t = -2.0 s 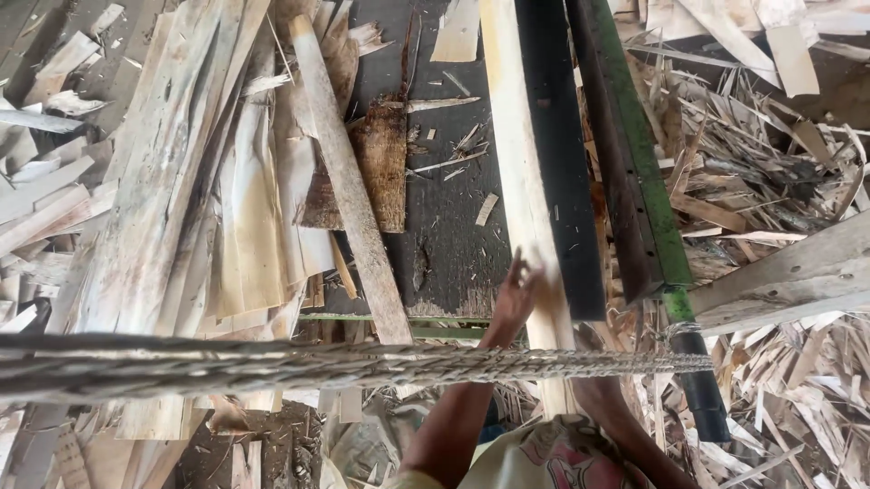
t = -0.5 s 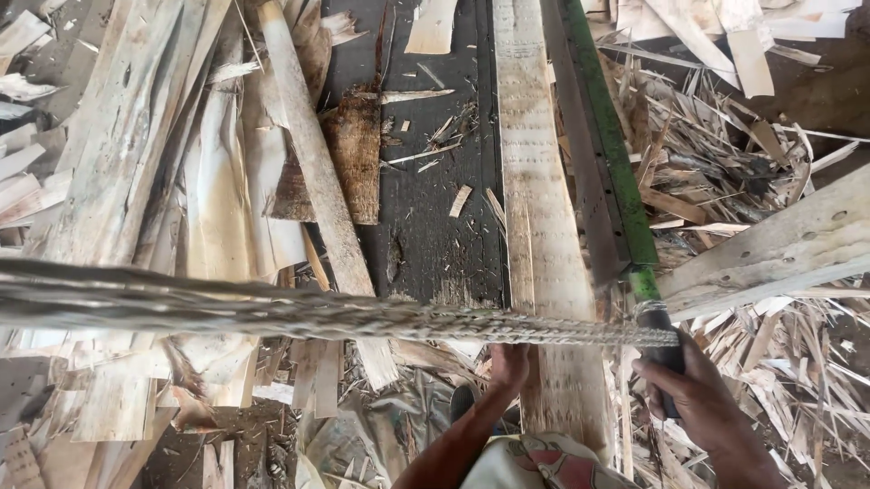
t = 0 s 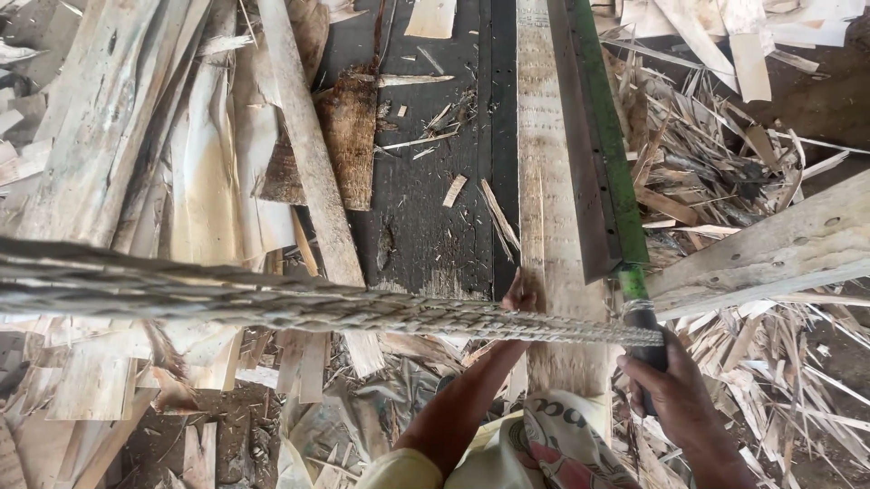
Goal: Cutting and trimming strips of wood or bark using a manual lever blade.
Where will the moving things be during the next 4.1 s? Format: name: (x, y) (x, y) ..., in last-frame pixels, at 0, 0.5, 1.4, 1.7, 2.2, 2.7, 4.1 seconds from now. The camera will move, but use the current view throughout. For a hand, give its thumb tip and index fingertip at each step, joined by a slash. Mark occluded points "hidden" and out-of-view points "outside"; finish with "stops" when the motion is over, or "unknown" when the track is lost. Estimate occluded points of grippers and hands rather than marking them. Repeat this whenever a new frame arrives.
green lever blade with black handle: (612, 183) (609, 196) (571, 190) (578, 190) (560, 202) (577, 196) (597, 193)
long pale wood veneer strips: (553, 197) (552, 210) (543, 206) (534, 200) (526, 206) (531, 197) (468, 193)
left hand: (532, 289)/(529, 268) (540, 291)/(536, 270) (534, 253)/(522, 239) (526, 252)/(512, 236) (518, 245)/(513, 230) (526, 225)/(509, 213) (484, 274)/(486, 274)
right hand: (622, 360)/(631, 340) (616, 360)/(634, 336) (580, 350)/(600, 329) (607, 351)/(619, 329) (571, 347)/(589, 331) (594, 347)/(608, 331) (658, 369)/(628, 357)

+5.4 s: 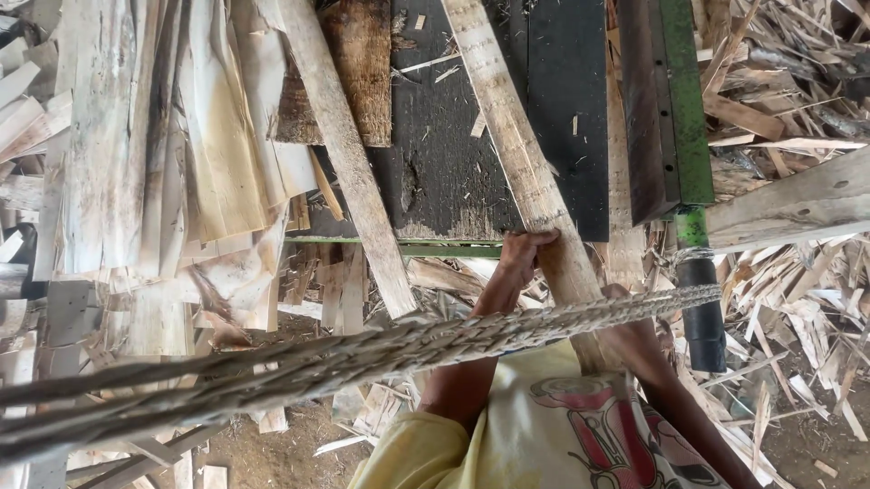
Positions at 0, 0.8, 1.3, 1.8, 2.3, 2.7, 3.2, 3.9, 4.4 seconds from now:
long pale wood veneer strips: (519, 152) (503, 153) (513, 156) (503, 154) (503, 159) (511, 170) (502, 183) (516, 192) (506, 188)
left hand: (554, 232)/(553, 231) (534, 220)/(534, 222) (540, 211)/(537, 215) (527, 202)/(526, 199) (532, 208)/(524, 203) (538, 217)/(528, 222) (532, 237)/(531, 234) (536, 229)/(535, 232) (527, 223)/(518, 223)
right hand: (593, 309)/(599, 307) (568, 279)/(573, 279) (578, 280)/(588, 280) (563, 289)/(573, 270) (568, 289)/(577, 284) (565, 289)/(573, 278) (573, 284)/(577, 290) (570, 284)/(590, 289) (570, 306)/(589, 274)

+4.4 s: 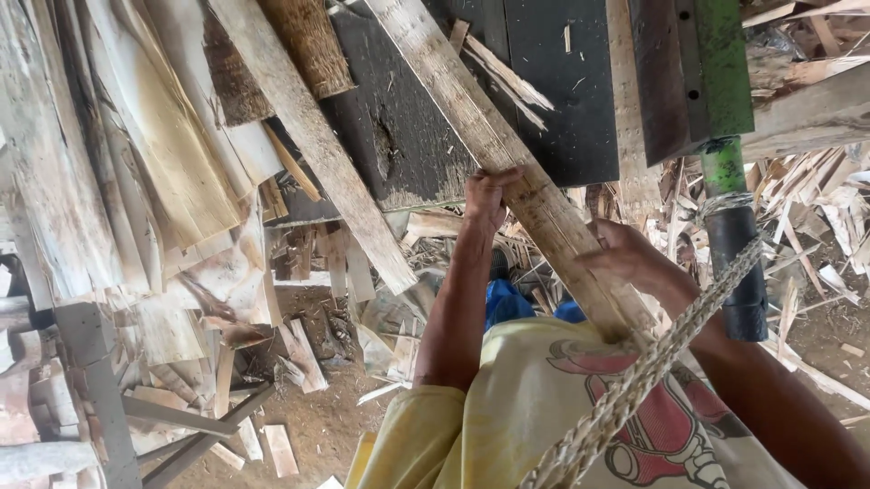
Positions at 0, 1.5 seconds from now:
long pale wood veneer strips: (487, 133) (310, 127)
left hand: (516, 170)/(507, 170) (376, 108)/(365, 104)
right hand: (575, 260)/(593, 217) (738, 230)/(717, 191)

